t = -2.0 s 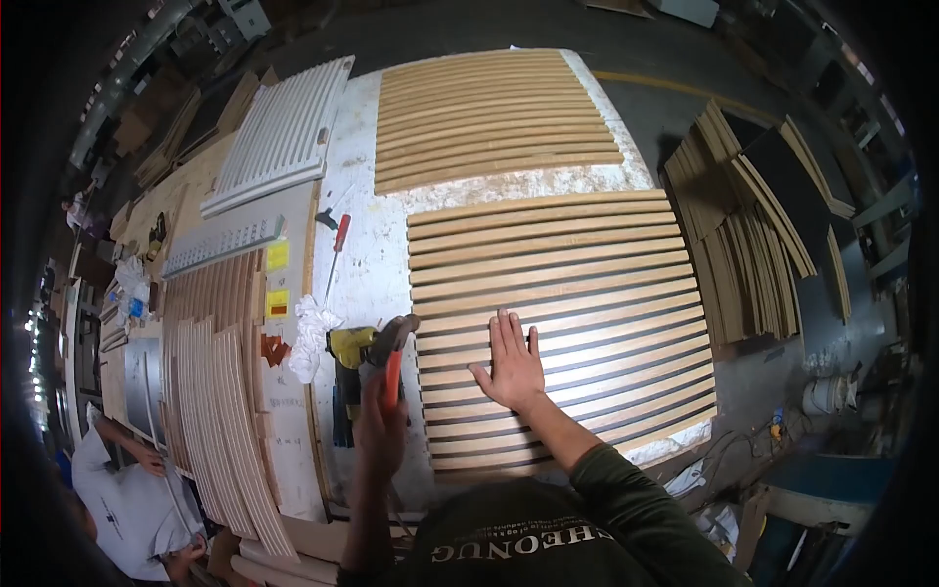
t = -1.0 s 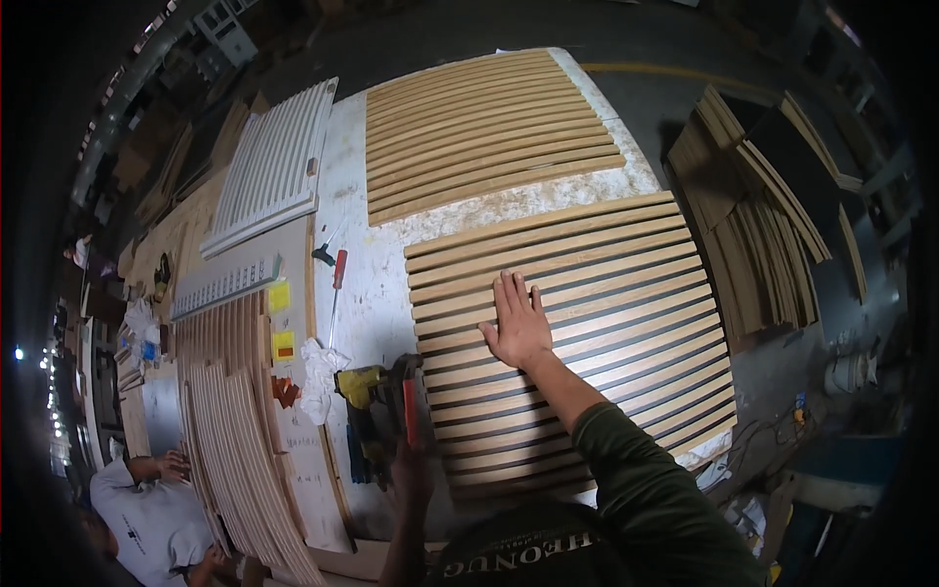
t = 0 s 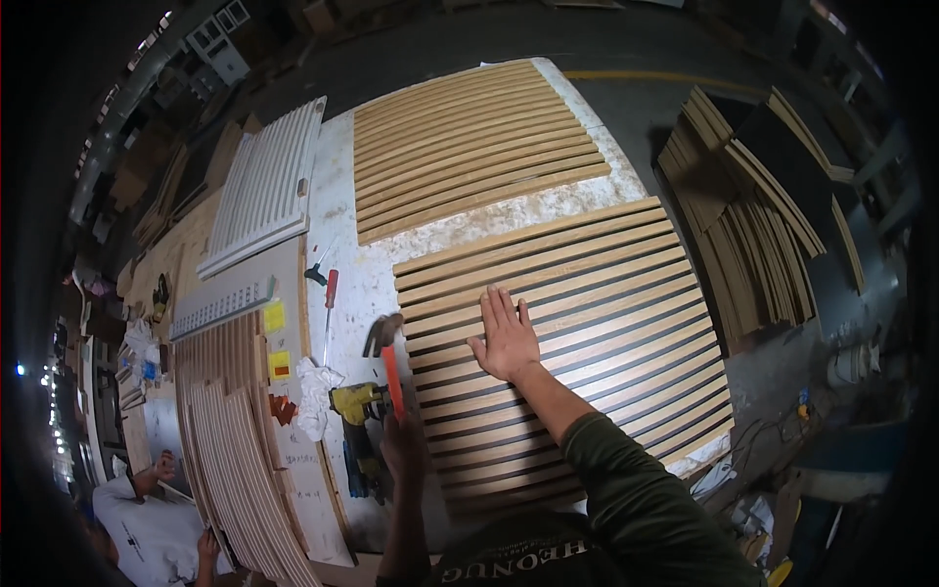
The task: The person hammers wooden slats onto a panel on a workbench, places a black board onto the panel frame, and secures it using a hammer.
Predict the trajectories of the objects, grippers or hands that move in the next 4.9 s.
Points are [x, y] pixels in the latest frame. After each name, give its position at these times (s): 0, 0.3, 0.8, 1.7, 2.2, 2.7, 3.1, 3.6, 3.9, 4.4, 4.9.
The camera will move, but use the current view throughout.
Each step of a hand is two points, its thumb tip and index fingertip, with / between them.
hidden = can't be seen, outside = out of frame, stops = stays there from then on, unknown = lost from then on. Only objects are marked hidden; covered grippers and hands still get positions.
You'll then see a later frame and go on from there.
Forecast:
claw hammer with orange handle: [390, 367] [393, 358] [378, 350] [380, 327] [371, 304] [296, 354] [422, 469] [607, 463] [628, 481] [660, 467] [645, 448]
left hand: [410, 415]/[406, 420] [413, 405]/[409, 410] [379, 381]/[373, 380] [370, 353]/[363, 345] [362, 327]/[355, 326] [296, 367]/[308, 360] [437, 475]/[433, 444] [606, 493]/[595, 501] [634, 502]/[624, 509] [660, 474]/[652, 463] [643, 461]/[633, 446]

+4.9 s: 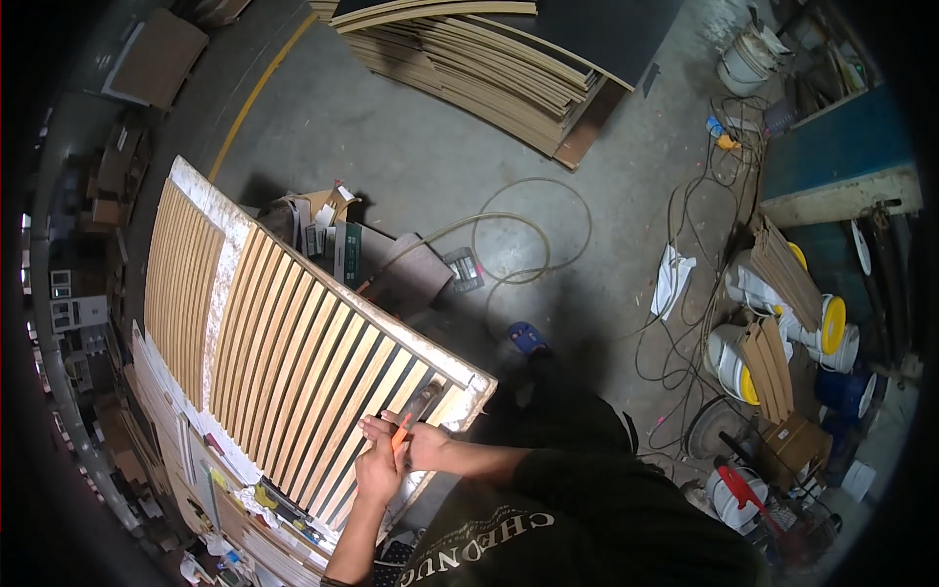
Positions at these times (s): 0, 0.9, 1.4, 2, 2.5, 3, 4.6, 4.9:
claw hammer with orange handle: [403, 429] [386, 406] [341, 395] [346, 371] [335, 370] [306, 353] [319, 303] [271, 329]
left hand: [402, 446]/[385, 436] [387, 424]/[379, 429] [338, 419]/[334, 412] [337, 382]/[329, 373] [331, 381]/[321, 378] [305, 368]/[302, 367] [292, 353]/[297, 358] [272, 345]/[272, 347]
right hand: [399, 417]/[371, 416] [411, 473]/[389, 435] [333, 419]/[311, 384] [344, 428]/[350, 405] [342, 429]/[341, 399] [340, 423]/[330, 387] [327, 394]/[321, 360] [304, 381]/[291, 345]

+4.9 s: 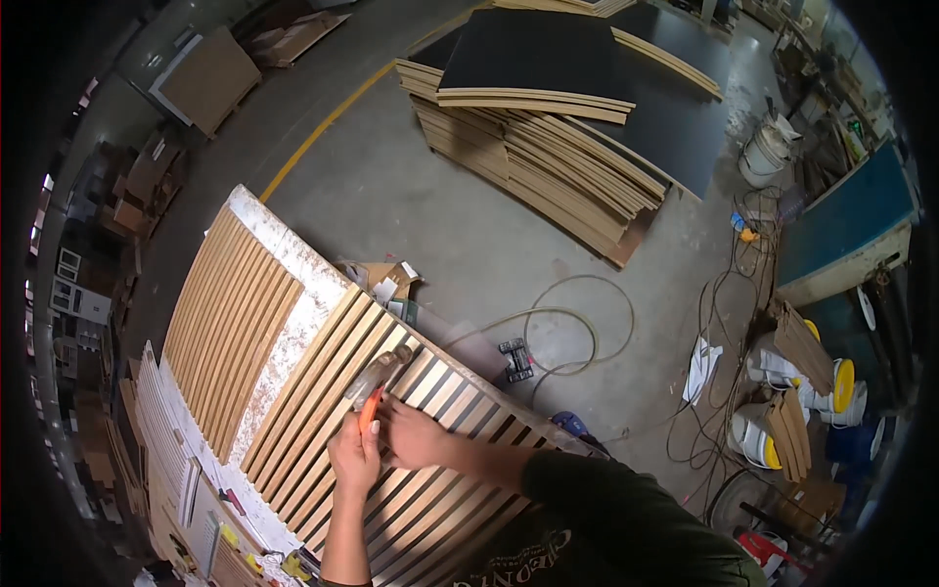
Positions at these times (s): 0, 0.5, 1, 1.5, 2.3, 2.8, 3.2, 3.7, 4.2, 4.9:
claw hammer with orange handle: [371, 402] [367, 387] [336, 380] [354, 364] [323, 337] [322, 321] [335, 515] [403, 556] [426, 554] outside
black panel with wooden slats: [389, 448] [389, 448] [389, 448] [389, 448] [389, 448] [389, 448] [389, 448] [393, 466] [417, 478] [393, 442]
left hand: [374, 420]/[368, 422] [373, 407]/[362, 397] [354, 393]/[347, 381] [352, 382]/[347, 388] [336, 358]/[333, 368] [323, 346]/[320, 354] [357, 523]/[360, 527] [421, 562]/[405, 561] [444, 561]/[431, 562] outside
right hand: [386, 459]/[373, 420] [376, 430]/[361, 395] [376, 439]/[363, 391] [375, 439]/[367, 394] [373, 437]/[360, 394] [373, 435]/[358, 389] [385, 431]/[366, 389] [563, 447]/[561, 415] [582, 435]/[571, 419] [591, 377]/[586, 363]

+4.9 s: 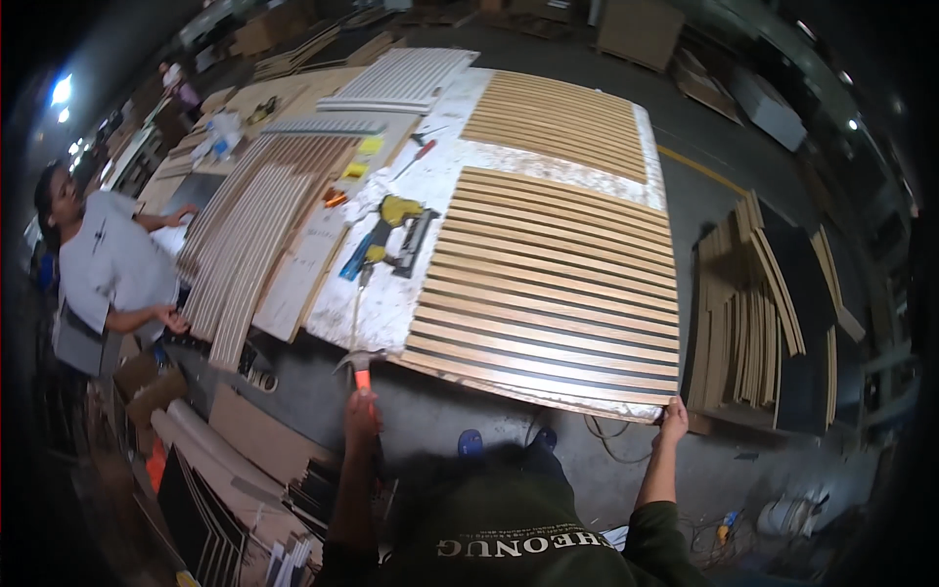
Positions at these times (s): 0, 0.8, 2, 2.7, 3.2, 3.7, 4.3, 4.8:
claw hammer with orange handle: [362, 384] [385, 379] [380, 385] [377, 401] [382, 392] [366, 386] [379, 381] [365, 367]
right hand: [673, 399]/[674, 395] [686, 394]/[682, 391] [682, 401]/[680, 397] [685, 407]/[682, 407] [687, 408]/[683, 408] [687, 393]/[683, 392] [685, 394]/[679, 397] [684, 383]/[682, 383]

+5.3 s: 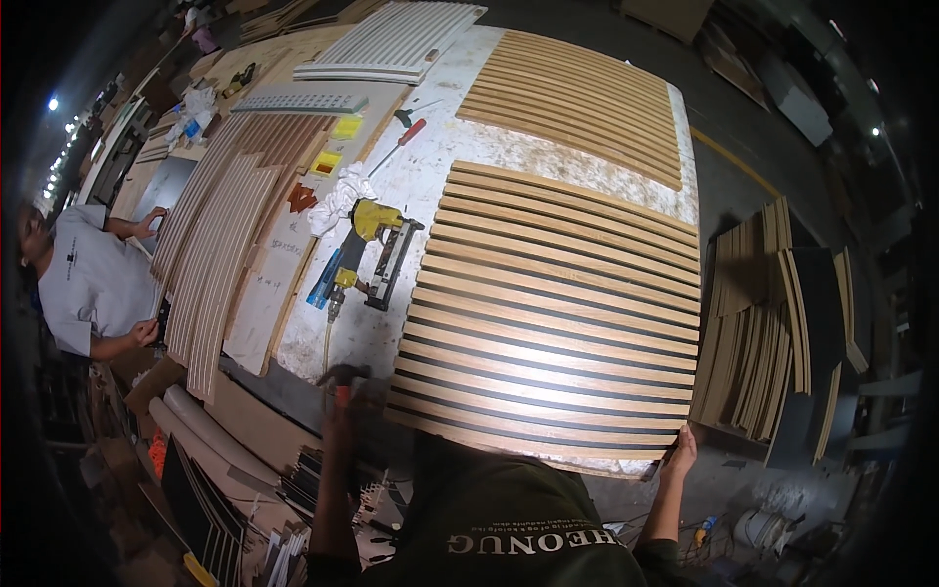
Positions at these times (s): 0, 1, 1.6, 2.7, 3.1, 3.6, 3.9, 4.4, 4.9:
claw hammer with orange handle: [342, 396] [361, 372] [340, 378] [352, 366] [354, 366] [375, 369] [375, 361] [366, 354] [385, 357]
left hand: [357, 406]/[357, 404] [359, 387]/[359, 390] [349, 382]/[347, 389] [356, 374]/[364, 385] [366, 381]/[366, 387] [376, 375]/[378, 388] [371, 368]/[378, 378] [369, 364]/[377, 375] [385, 364]/[389, 377]
right hand: [686, 427]/[683, 421] [690, 422]/[687, 420] [675, 421]/[675, 418] [693, 393]/[690, 393] [691, 394]/[688, 395] [701, 387]/[699, 383] [698, 378]/[695, 375] [699, 380]/[695, 379] [706, 367]/[703, 365]

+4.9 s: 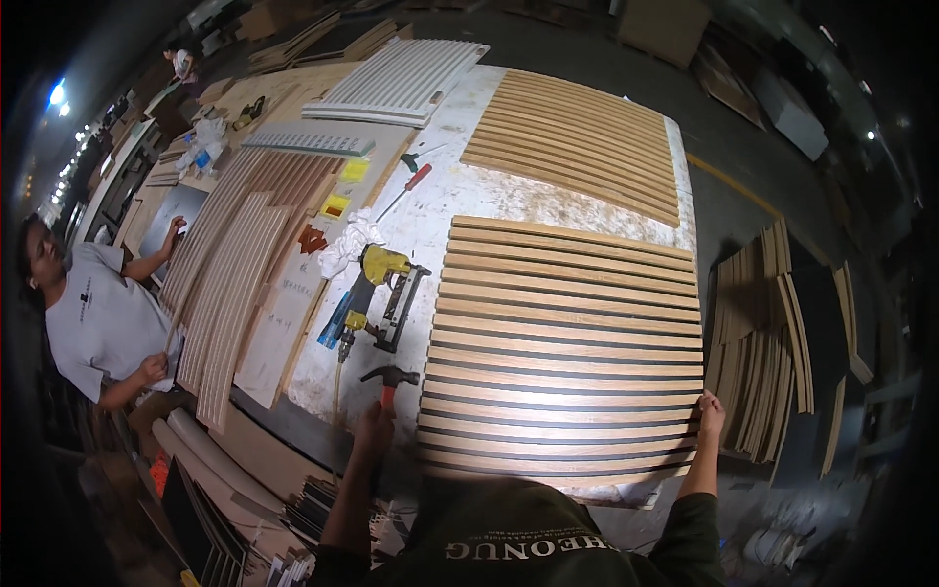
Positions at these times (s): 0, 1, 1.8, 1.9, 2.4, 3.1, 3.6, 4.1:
claw hammer with orange handle: [387, 398] [396, 389] [366, 346] [377, 369] [401, 377] [396, 374] [392, 362] [399, 363]
left hand: [388, 405]/[392, 417] [396, 398]/[397, 405] [366, 362]/[361, 367] [377, 378]/[382, 385] [397, 387]/[402, 394] [394, 379]/[400, 389] [397, 372]/[402, 379] [394, 365]/[400, 373]
right hand: [704, 393]/[701, 392] [702, 385]/[700, 387] [698, 370]/[695, 374] [698, 372]/[695, 376] [702, 374]/[700, 376] [701, 374]/[699, 373] [700, 359]/[698, 361] [700, 361]/[697, 364]

